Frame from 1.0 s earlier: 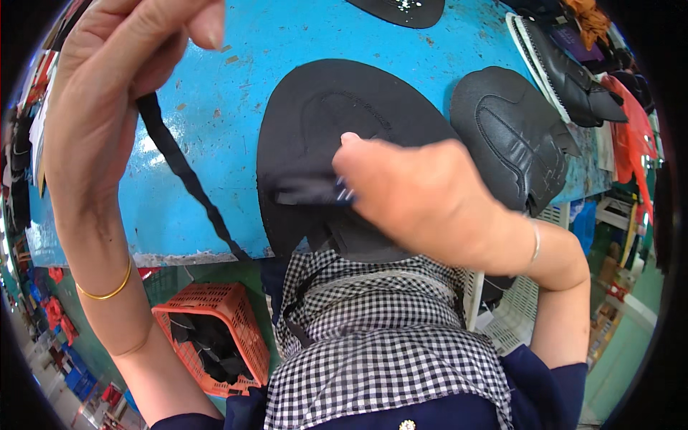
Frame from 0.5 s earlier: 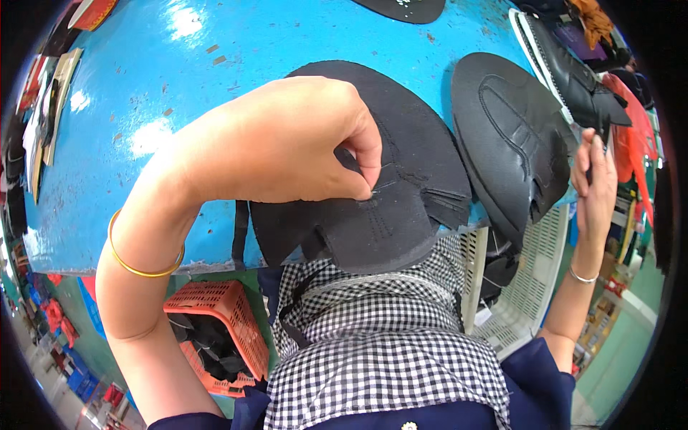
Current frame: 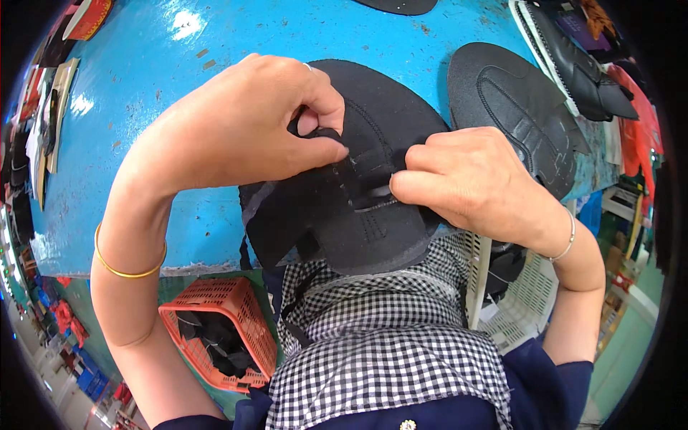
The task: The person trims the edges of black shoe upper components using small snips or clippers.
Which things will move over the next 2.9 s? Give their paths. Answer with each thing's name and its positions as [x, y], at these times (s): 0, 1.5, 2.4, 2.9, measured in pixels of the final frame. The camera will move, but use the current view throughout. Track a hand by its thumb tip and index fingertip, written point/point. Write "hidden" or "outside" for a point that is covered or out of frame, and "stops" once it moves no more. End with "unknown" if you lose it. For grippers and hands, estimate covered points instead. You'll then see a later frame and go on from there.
small metal thread snips: [387, 190] [309, 209] [569, 123] [401, 186]
long black fabric strap: [254, 204] [171, 185] [237, 230] [239, 232]
black fabric shoe upper: [355, 170] [338, 160] [357, 171] [359, 170]
left hand: [327, 149]/[311, 129] [79, 42]/[103, 2] [333, 189]/[331, 177] [339, 183]/[334, 165]
right hand: [415, 189]/[419, 184] [348, 206]/[346, 181] [566, 138]/[556, 114] [415, 190]/[411, 176]

